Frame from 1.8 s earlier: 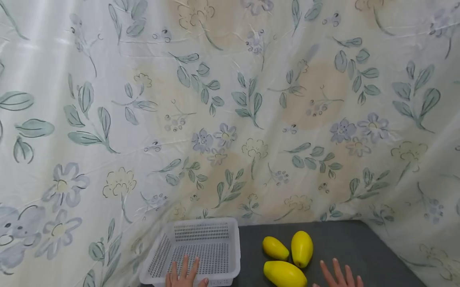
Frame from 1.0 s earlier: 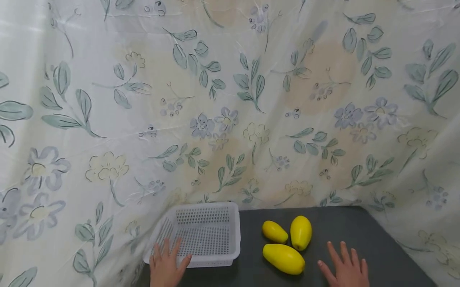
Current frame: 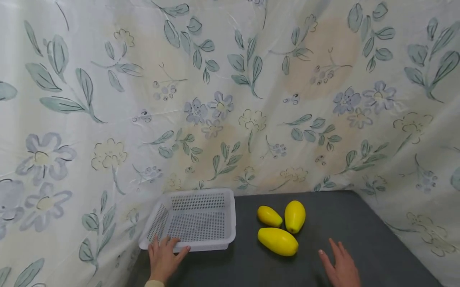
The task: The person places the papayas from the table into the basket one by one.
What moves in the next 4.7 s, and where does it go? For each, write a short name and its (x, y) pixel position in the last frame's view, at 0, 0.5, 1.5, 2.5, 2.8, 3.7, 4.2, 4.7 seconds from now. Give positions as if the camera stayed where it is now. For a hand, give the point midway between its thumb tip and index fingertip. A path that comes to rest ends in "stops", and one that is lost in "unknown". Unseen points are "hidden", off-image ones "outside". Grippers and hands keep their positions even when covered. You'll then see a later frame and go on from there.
large yellow papaya: (278, 242) (278, 242) (278, 242) (276, 239) (275, 238) (279, 239) (282, 225) (246, 205)
right hand: (329, 246) (333, 245) (333, 236) (278, 236) (277, 237) (282, 238) (286, 223) (250, 203)

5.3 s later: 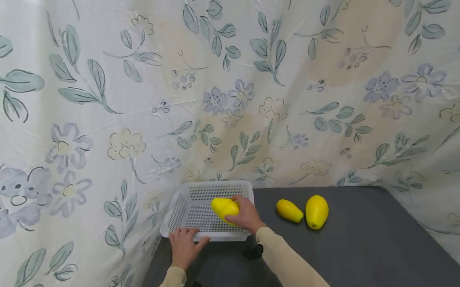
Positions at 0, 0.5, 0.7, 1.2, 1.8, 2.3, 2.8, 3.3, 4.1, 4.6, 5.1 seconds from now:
large yellow papaya: (227, 210) (222, 218) (223, 222) (219, 219) (225, 216) (229, 215) stops
right hand: (230, 209) (225, 219) (227, 220) (228, 222) (230, 215) (263, 207) (296, 203) (321, 213) (339, 231) stops

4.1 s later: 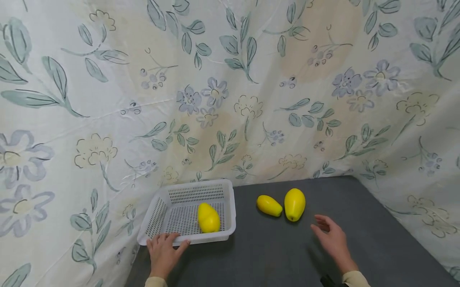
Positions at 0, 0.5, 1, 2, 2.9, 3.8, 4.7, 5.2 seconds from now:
plump yellow papaya: (295, 205) (295, 205) (295, 205) (295, 205) (293, 203) (295, 204) (282, 190) (264, 190)
right hand: (315, 222) (315, 222) (316, 219) (306, 200) (296, 199) (300, 201) (289, 188) (270, 189)

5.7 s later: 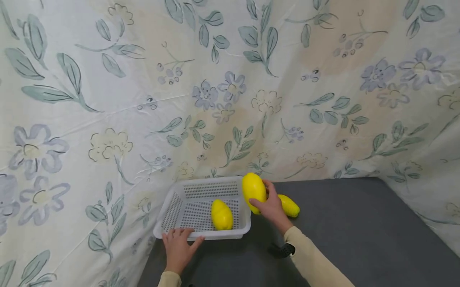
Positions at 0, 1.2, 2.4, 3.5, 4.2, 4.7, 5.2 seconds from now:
plump yellow papaya: (254, 193) (229, 219) stops
right hand: (259, 190) (229, 216) (235, 212) (331, 220) (340, 225) (339, 225) (330, 215)

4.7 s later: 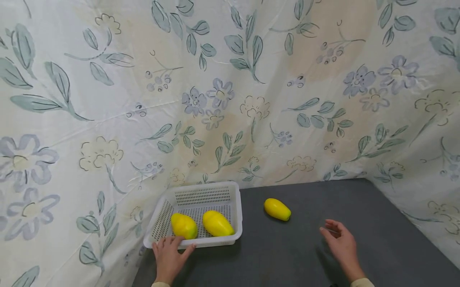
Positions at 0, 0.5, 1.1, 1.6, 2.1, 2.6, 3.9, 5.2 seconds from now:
small yellow papaya: (277, 210) (277, 210) (277, 210) (276, 208) (275, 207) (275, 208) (273, 201) (293, 216)
right hand: (328, 226) (319, 216) (296, 202) (278, 205) (271, 209) (275, 209) (274, 199) (297, 210)

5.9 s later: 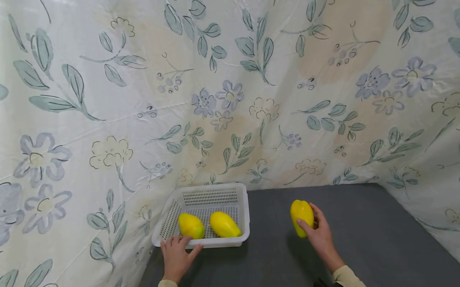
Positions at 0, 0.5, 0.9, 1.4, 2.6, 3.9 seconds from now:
small yellow papaya: (302, 218) (289, 210) (252, 202) (230, 209) (230, 217) (233, 217)
right hand: (308, 212) (294, 205) (252, 199) (229, 208) (227, 219) (234, 214)

